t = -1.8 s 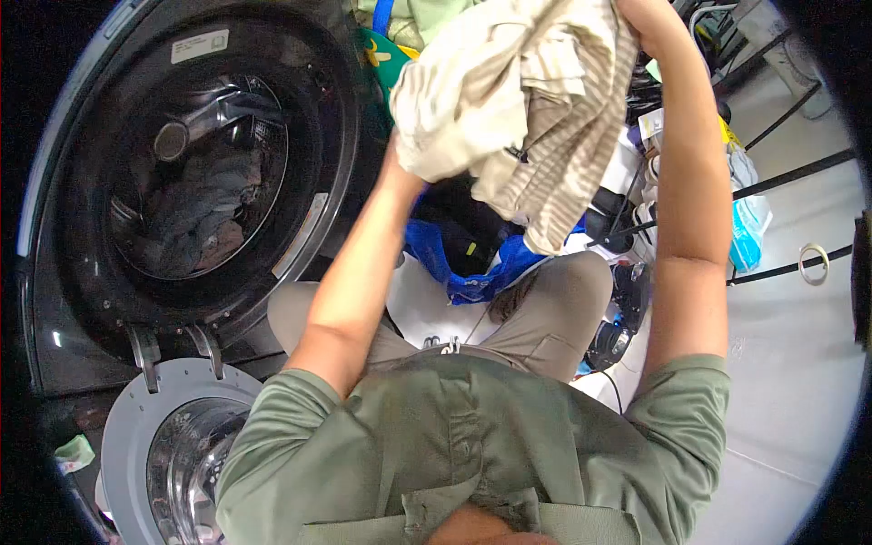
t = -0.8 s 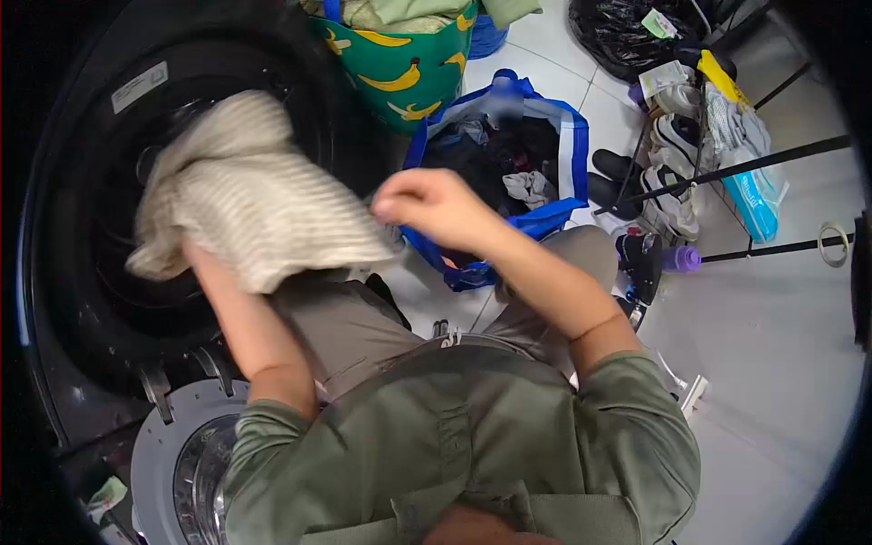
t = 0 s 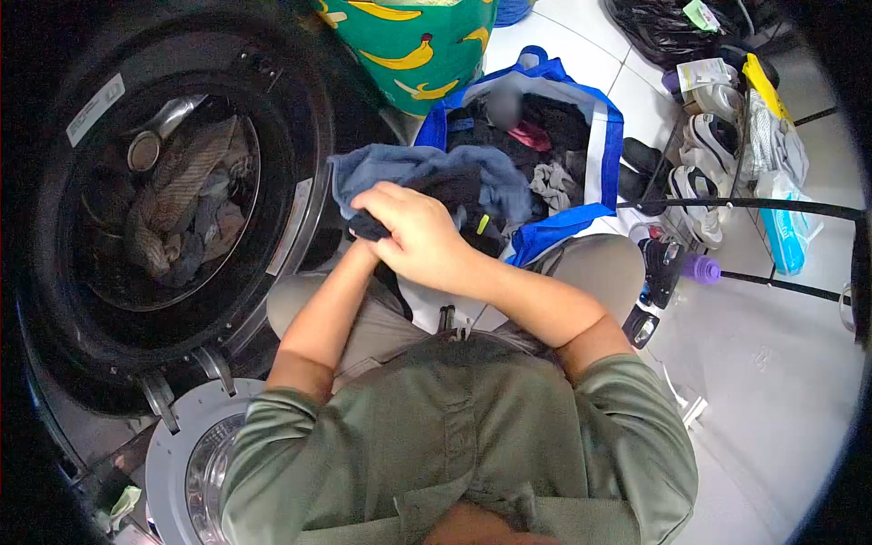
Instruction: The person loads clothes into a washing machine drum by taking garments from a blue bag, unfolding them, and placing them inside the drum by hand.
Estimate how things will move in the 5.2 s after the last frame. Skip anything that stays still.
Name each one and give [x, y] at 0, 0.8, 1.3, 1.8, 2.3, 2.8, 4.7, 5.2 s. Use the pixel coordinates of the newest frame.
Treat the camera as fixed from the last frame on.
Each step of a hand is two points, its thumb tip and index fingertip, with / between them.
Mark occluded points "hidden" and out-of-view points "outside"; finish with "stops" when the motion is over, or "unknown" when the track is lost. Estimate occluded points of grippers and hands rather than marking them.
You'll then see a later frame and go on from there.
slate blue underwear: [436, 174] [315, 209] [264, 213] hidden hidden hidden hidden hidden
black sock: [371, 223] [565, 107] [388, 203] [391, 223] stops
charcoal black shorts: [552, 125] [552, 125] [528, 150] [508, 169] [500, 107] [470, 126] hidden [138, 224]
left hand: [427, 208]/[422, 175] [271, 164]/[300, 144] [229, 166]/[255, 160] [139, 208]/[146, 203] [498, 159]/[459, 88] [308, 57]/[374, 47] unknown
right hand: [376, 229]/[370, 203] [575, 92]/[536, 111] [438, 113]/[416, 127] [526, 151]/[539, 133] outside outside unknown

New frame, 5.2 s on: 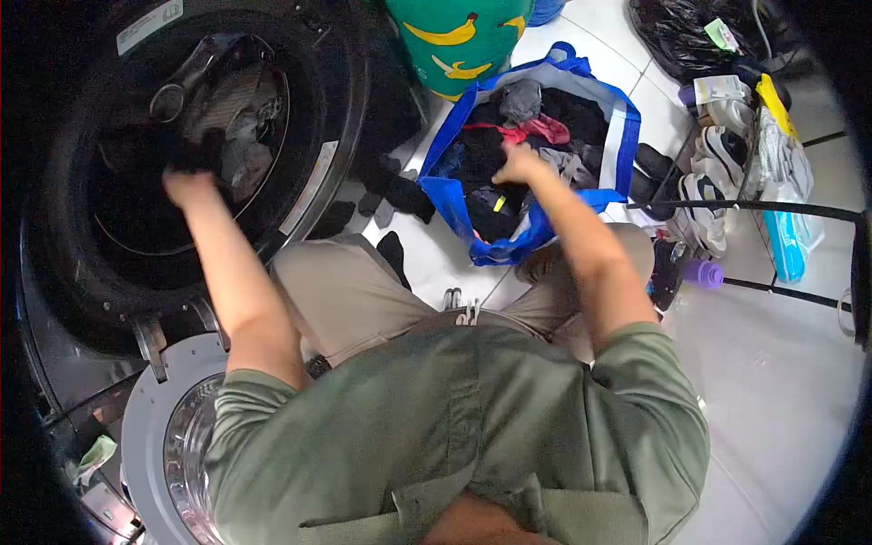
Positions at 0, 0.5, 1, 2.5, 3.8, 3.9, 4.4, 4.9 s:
charcoal black shorts: [157, 163] [165, 195] [165, 195] hidden hidden hidden hidden hidden
black knit garment: [488, 157] [574, 100] [578, 67] [192, 182] [192, 182] [192, 182] [192, 182] hidden
black sock with blue patch: hidden hidden hidden [498, 143] [411, 192] stops
navy boxers with neon yellow band: [493, 207] [493, 207] [493, 207] [493, 207] [504, 172] [506, 157] [521, 68] [357, 135]
left hand: [170, 157]/[177, 140] [495, 109]/[485, 85] outside [342, 91]/[344, 81] [384, 134]/[380, 101] [426, 148]/[429, 116] [314, 10]/[343, 3] [301, 107]/[307, 98]
right hand: [498, 176]/[510, 152] outside [731, 3]/[713, 2] [517, 135]/[519, 131] [499, 160]/[509, 167] [521, 103]/[522, 117] [653, 12]/[635, 23] [458, 93]/[443, 110]

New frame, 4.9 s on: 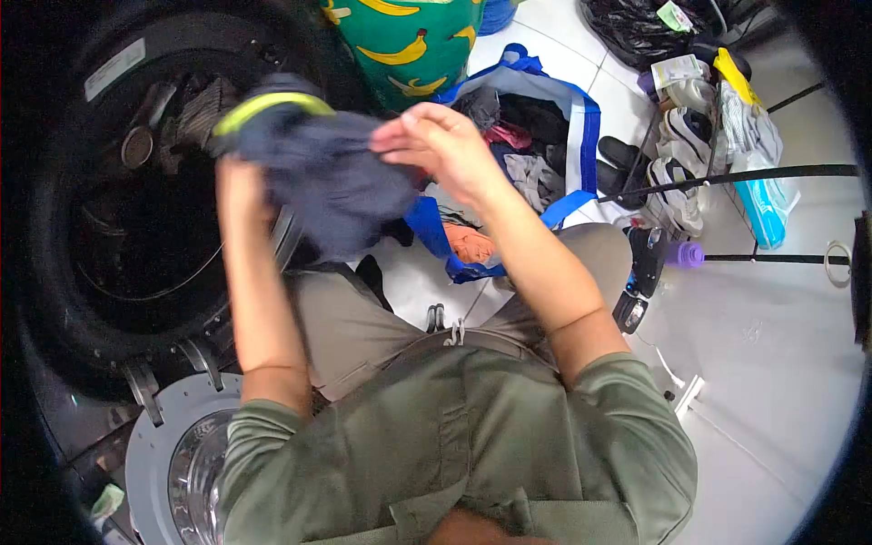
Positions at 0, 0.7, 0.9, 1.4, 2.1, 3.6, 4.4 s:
light gray underwear: [533, 178] [425, 149] [408, 159] [182, 161] hidden hidden hidden
black shirt: [538, 123] [538, 123] [538, 123] [524, 124] [440, 140] [156, 226] hidden
dark gray underwear: hidden hidden hidden hidden [559, 190] [544, 94] [150, 183]
dark teal and black boxer shorts: hidden hidden hidden hidden hidden [523, 188] [537, 152]
left hand: [263, 142]/[269, 132] [388, 146]/[391, 124] [345, 149]/[350, 143] [162, 184]/[150, 187] [378, 98]/[377, 95] [277, 100]/[282, 90] [122, 197]/[120, 201]
right hand: [410, 111]/[397, 130] [428, 101]/[420, 109] [451, 94]/[438, 109] [527, 140]/[538, 126] [569, 29]/[567, 48] [603, 33]/[578, 35] [537, 158]/[544, 155]

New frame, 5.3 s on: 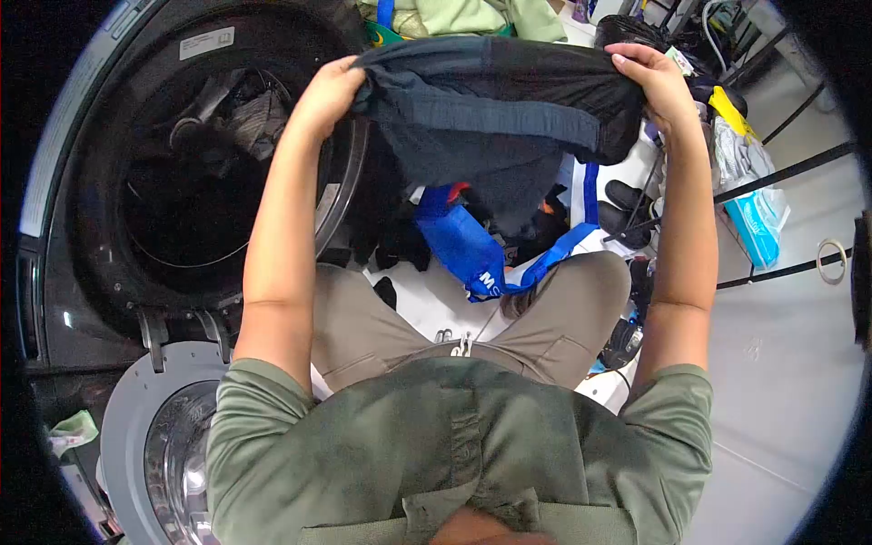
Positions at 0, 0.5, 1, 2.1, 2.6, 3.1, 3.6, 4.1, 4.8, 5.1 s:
dark teal and black boxer shorts: [490, 116] [453, 105] [211, 169] hidden hidden hidden hidden hidden hidden hidden
medium gray underwear: [491, 151] [491, 151] [491, 151] [446, 138] [258, 167] hidden hidden hidden hidden hidden
small black garment: hidden hidden [513, 155] hidden hidden [505, 165] [417, 130] [272, 106] hidden hidden
dusty pink underwear: [516, 174] [516, 174] [516, 174] [516, 174] [516, 174] [516, 174] [506, 167] [497, 161] [213, 185] [216, 189]
small navy garment: [516, 200] [516, 200] [516, 200] [516, 200] hidden hidden hidden hidden [518, 187] [496, 140]
left hand: [369, 73]/[388, 67] [474, 154]/[409, 83] [194, 149]/[171, 187] [396, 127]/[407, 115] [205, 156]/[213, 145] [311, 108]/[293, 100] [422, 146]/[409, 116] [269, 126]/[248, 119] [230, 149]/[213, 163] [402, 170]/[395, 117]
right hand: [614, 59]/[605, 50] [481, 51]/[449, 50] [549, 147]/[549, 152] [451, 87]/[431, 94] [446, 142]/[444, 142] [498, 179]/[500, 174] [421, 114]/[414, 111] [513, 157]/[520, 160] [517, 203]/[536, 205] [466, 137]/[471, 141]

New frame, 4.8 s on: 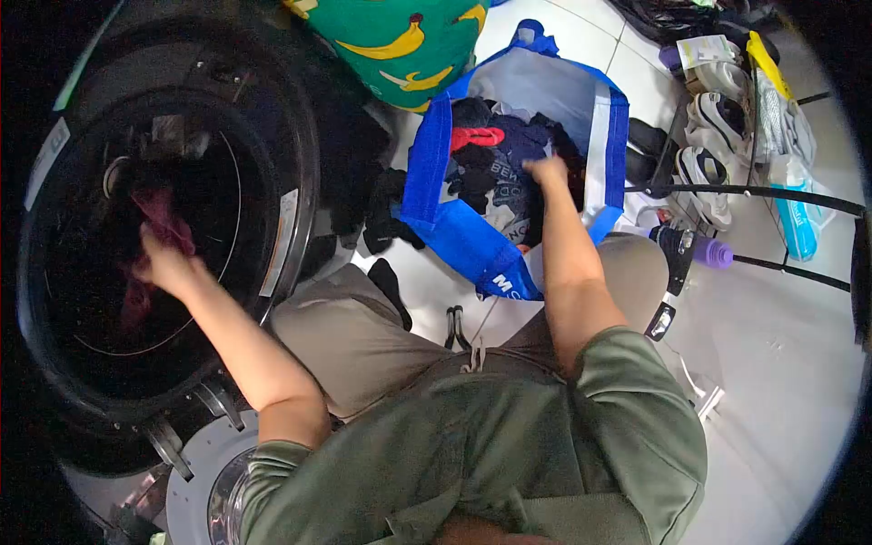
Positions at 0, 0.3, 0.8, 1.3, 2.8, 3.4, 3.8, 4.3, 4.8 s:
small navy garment: [525, 143] [505, 125] [377, 223] [375, 230] hidden hidden hidden hidden hidden
bright red underwear: [476, 138] [476, 136] [476, 134] [483, 138] [366, 227] [106, 333] hidden hidden hidden
blue-gray lettered underwear: [493, 181] [493, 181] [493, 181] [493, 181] [493, 181] [493, 181] [507, 177] [394, 133] [154, 182]
pale gray briefs: [501, 222] [501, 222] [501, 222] [501, 222] [501, 222] [501, 222] [501, 222] [501, 222] [498, 197]
left hand: [145, 223]/[138, 238] [364, 213]/[331, 125] [370, 159]/[314, 117] [389, 241]/[389, 233] [400, 187]/[398, 173] [80, 307]/[80, 290] [308, 167]/[296, 145] [376, 151]/[365, 114] [175, 181]/[133, 208]
right hand: [525, 164]/[548, 163] [456, 128]/[465, 130] [492, 108]/[494, 106] [504, 140]/[504, 134] [440, 116]/[475, 98] [530, 183]/[544, 172] [514, 192]/[531, 185] [478, 86]/[440, 71] [441, 169]/[444, 146]

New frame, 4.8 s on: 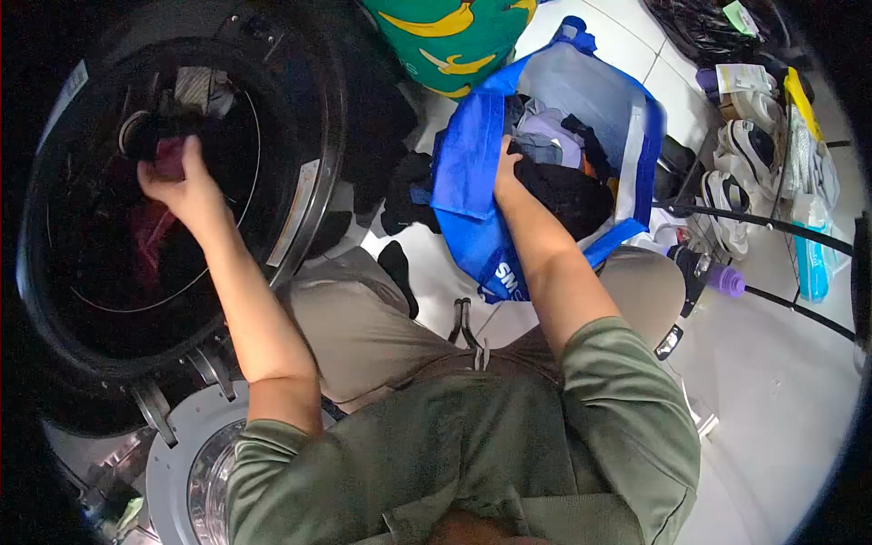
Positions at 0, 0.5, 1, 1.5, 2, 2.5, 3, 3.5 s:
black sock: [507, 153] [502, 168] [344, 145] [363, 173] hidden hidden hidden hidden
pale gray briefs: [518, 201] [520, 181] [522, 168] [505, 183] [350, 196] hidden hidden hidden
large black garment: [570, 198] [570, 198] [570, 198] [570, 198] [570, 198] [546, 190] [578, 214] [789, 458]
left hand: [193, 135]/[145, 160] [329, 106]/[309, 82] [358, 139]/[349, 113] [334, 125]/[349, 127] [228, 140]/[246, 120] [280, 133]/[261, 110] [451, 178]/[455, 145] [668, 177]/[585, 28]
right hand: [468, 157]/[474, 135] [504, 129]/[508, 137] [515, 164]/[529, 156] [536, 154]/[523, 146] [545, 59]/[505, 77] [552, 190]/[563, 181] [671, 89]/[654, 87] unknown

